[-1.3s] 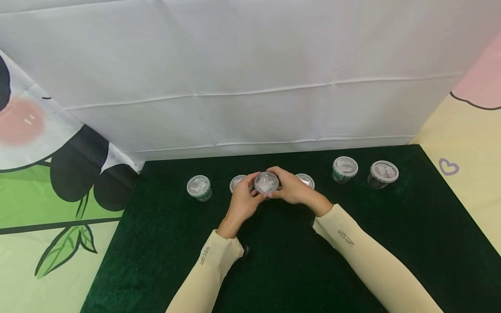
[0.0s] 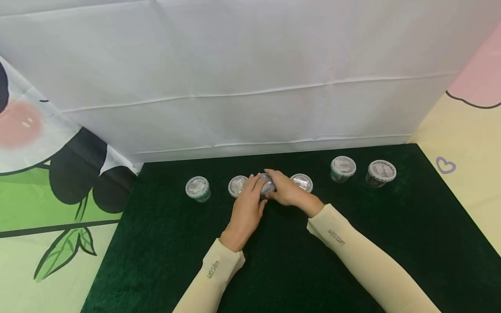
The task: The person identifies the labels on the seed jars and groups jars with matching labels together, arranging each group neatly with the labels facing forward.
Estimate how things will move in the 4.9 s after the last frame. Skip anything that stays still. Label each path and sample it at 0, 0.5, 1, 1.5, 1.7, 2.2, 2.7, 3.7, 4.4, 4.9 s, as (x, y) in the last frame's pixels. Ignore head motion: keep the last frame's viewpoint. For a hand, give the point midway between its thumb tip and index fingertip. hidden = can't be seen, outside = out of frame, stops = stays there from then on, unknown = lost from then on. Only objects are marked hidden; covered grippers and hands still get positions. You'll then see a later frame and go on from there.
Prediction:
left hand: (260, 189) (270, 189) (286, 189) (302, 192) (307, 191) (316, 191) (322, 193) (325, 183) (329, 174) (329, 170)
right hand: (259, 180) (271, 175) (300, 172) (324, 176) (331, 178) (343, 182) (350, 183) (352, 179) (351, 173) (348, 170)

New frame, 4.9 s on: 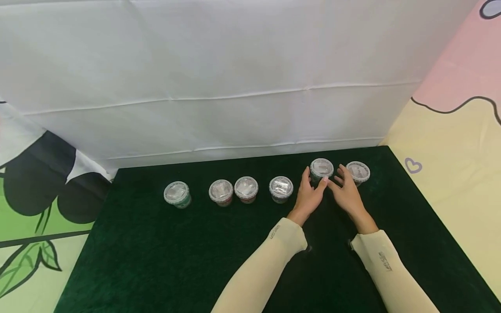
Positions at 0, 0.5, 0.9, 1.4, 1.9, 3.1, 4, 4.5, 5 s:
seed jar with teal label: (321, 170) (322, 171) (325, 171) (330, 172) (330, 176) (304, 192) (286, 199) (275, 203) (264, 210)
left hand: (309, 171) (311, 172) (315, 174) (321, 177) (318, 179) (295, 186) (274, 191) (262, 195) (252, 202)
right hand: (327, 171) (322, 170) (325, 171) (329, 170) (329, 174) (305, 186) (286, 191) (274, 195) (263, 202)

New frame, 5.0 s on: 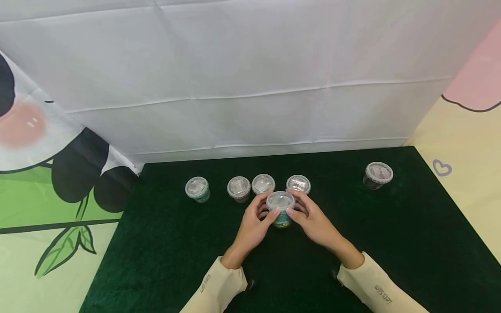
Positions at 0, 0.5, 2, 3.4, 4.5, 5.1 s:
seed jar with teal label: (280, 207) (277, 211) (276, 212) (276, 214) (263, 216) (230, 207)
left hand: (268, 199) (264, 203) (262, 204) (263, 205) (249, 208) (216, 200)
right hand: (280, 199) (277, 203) (273, 203) (274, 204) (260, 206) (229, 197)

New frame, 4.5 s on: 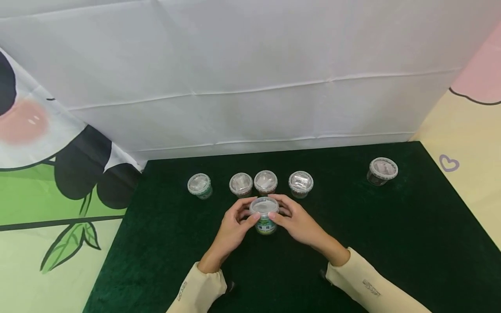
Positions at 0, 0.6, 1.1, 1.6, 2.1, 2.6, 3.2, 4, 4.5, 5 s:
seed jar with teal label: (265, 213) (232, 204) (214, 199) (197, 192) (184, 185) (174, 182) (169, 180) (173, 183) stops
left hand: (251, 205) (218, 197) (199, 193) (182, 188) (170, 181) (161, 179) (156, 178) (161, 181) (164, 181) (165, 182)
right hand: (262, 203) (230, 194) (211, 189) (194, 183) (180, 177) (169, 175) (165, 175) (169, 179) (173, 179) (175, 180)

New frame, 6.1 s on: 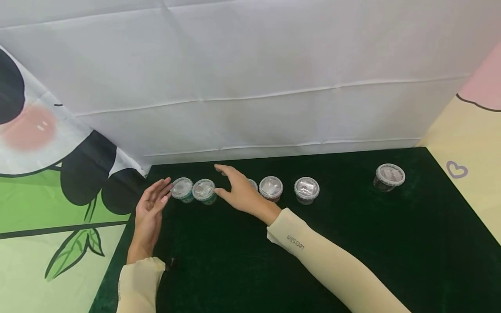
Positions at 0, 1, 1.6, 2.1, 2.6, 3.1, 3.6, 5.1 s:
left hand: (159, 188) (208, 195) (233, 198) (252, 199) (269, 203) (287, 208) (303, 210) (347, 196)
right hand: (209, 177) (266, 178) (298, 181) (314, 184) (328, 187) (340, 189) (355, 190) (397, 187)

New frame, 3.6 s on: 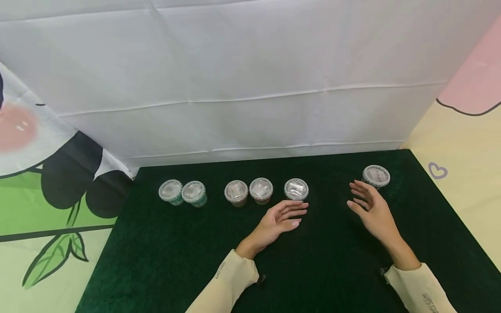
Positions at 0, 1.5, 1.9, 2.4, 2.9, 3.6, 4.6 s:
left hand: (293, 211) (335, 196) (340, 194) (348, 189) (351, 185) (356, 182) (354, 183)
right hand: (342, 191) (382, 187) (381, 186) (382, 180) (378, 179) (373, 178) (370, 183)

